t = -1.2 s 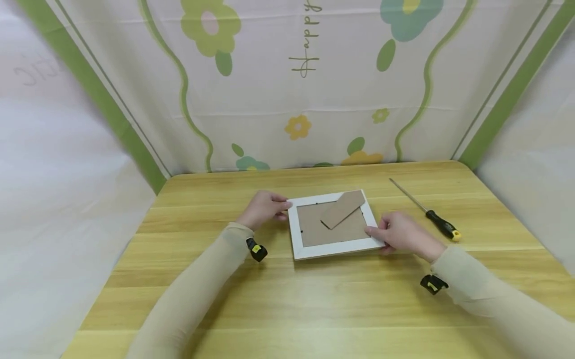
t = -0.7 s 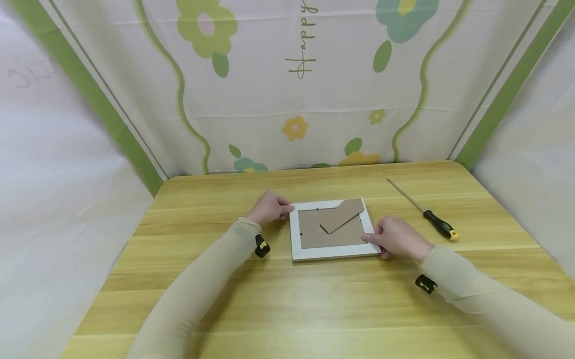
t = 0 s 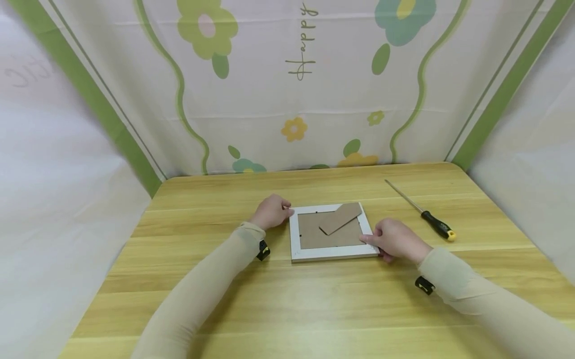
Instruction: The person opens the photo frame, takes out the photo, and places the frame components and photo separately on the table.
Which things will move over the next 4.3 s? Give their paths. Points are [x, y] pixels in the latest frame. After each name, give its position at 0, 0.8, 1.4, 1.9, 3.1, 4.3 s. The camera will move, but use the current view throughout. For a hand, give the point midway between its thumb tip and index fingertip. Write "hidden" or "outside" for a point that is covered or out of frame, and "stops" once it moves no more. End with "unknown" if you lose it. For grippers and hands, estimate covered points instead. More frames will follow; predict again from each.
black and yellow screwdriver: [426, 215] [426, 215] [423, 214] [425, 215] [389, 214] [363, 234]
left hand: [292, 210] [297, 234] [298, 242] [298, 242] unknown
right hand: [371, 244] [420, 204] [432, 216] [435, 219] [392, 219] [369, 237]

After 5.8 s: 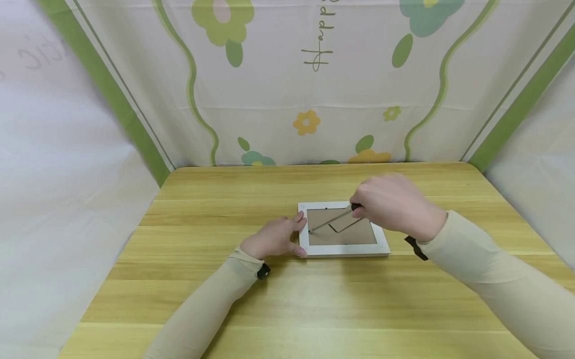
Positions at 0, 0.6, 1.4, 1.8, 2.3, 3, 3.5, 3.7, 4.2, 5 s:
black and yellow screwdriver: [352, 209] [361, 216] [377, 231] [372, 234] [370, 228] [357, 212] [340, 206] [334, 207] [326, 207] [362, 205]
right hand: [365, 218] [370, 228] [384, 235] [379, 239] [376, 232] [370, 219] [354, 210] [349, 211] [339, 210] [369, 215]

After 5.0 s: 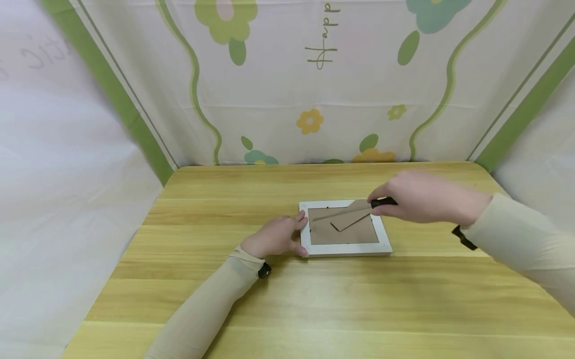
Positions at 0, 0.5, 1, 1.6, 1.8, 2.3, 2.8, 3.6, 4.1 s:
black and yellow screwdriver: [367, 205] [370, 227] [367, 222] [346, 207] [339, 206] [325, 209] [318, 209] [314, 210] [333, 196]
right hand: [373, 216] [377, 232] [373, 228] [360, 209] [353, 203] [338, 191] [324, 190] [314, 193] [347, 199]

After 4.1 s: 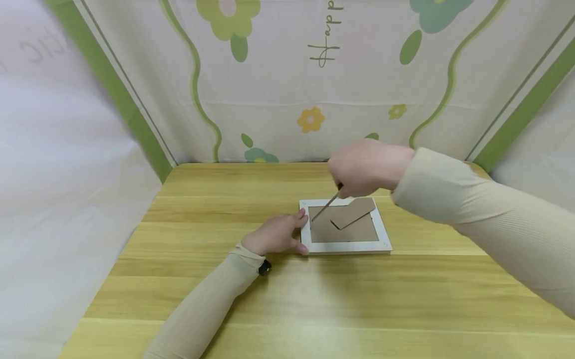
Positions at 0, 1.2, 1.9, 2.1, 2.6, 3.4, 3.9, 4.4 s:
black and yellow screwdriver: [336, 194] [372, 231] [362, 219] [352, 211] [323, 205] [313, 203] [311, 204] [327, 191]
right hand: [350, 198] [380, 235] [376, 228] [369, 215] [336, 188] [308, 185] [305, 188] [333, 181]

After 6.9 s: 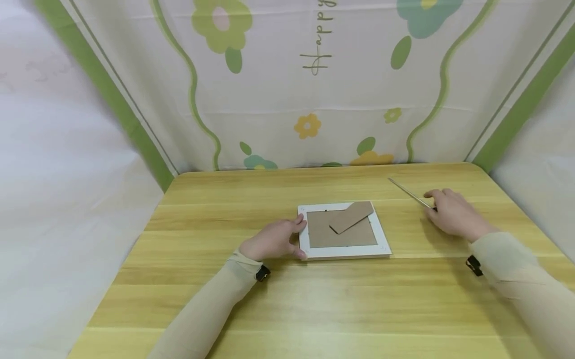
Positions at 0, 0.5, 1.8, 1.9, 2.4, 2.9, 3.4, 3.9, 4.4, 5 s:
white photo frame: [341, 229] [341, 229] [341, 204] [338, 209] [337, 209] [338, 207] [335, 228] [341, 238] [338, 219] [344, 216]
brown backing board with stand: [341, 227] [341, 227] [343, 211] [366, 221] [363, 252] [361, 261] [359, 269] stops
deer illustration photo: hidden hidden hidden hidden [344, 210] [340, 208] [335, 244] stops
left hand: [307, 240] [299, 226] [305, 210] [303, 207] [292, 191] [304, 209] [305, 235] [304, 251] [302, 225] [310, 232]

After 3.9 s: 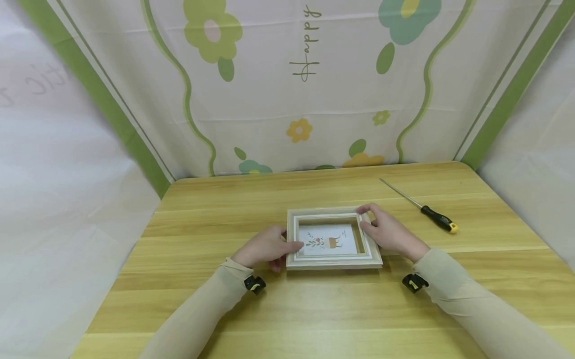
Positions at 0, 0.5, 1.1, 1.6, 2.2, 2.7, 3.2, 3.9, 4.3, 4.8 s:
white photo frame: [332, 237] [329, 219] [334, 215] [340, 215] [355, 207] [351, 169] [347, 176] [341, 185] stops
left hand: [298, 251] [295, 226] [302, 232] [310, 242] [328, 258] [305, 245] [301, 245] [304, 244] [305, 246] [304, 241]
right hand: [360, 218] [370, 212] [377, 206] [379, 191] [376, 167] [385, 153] unknown

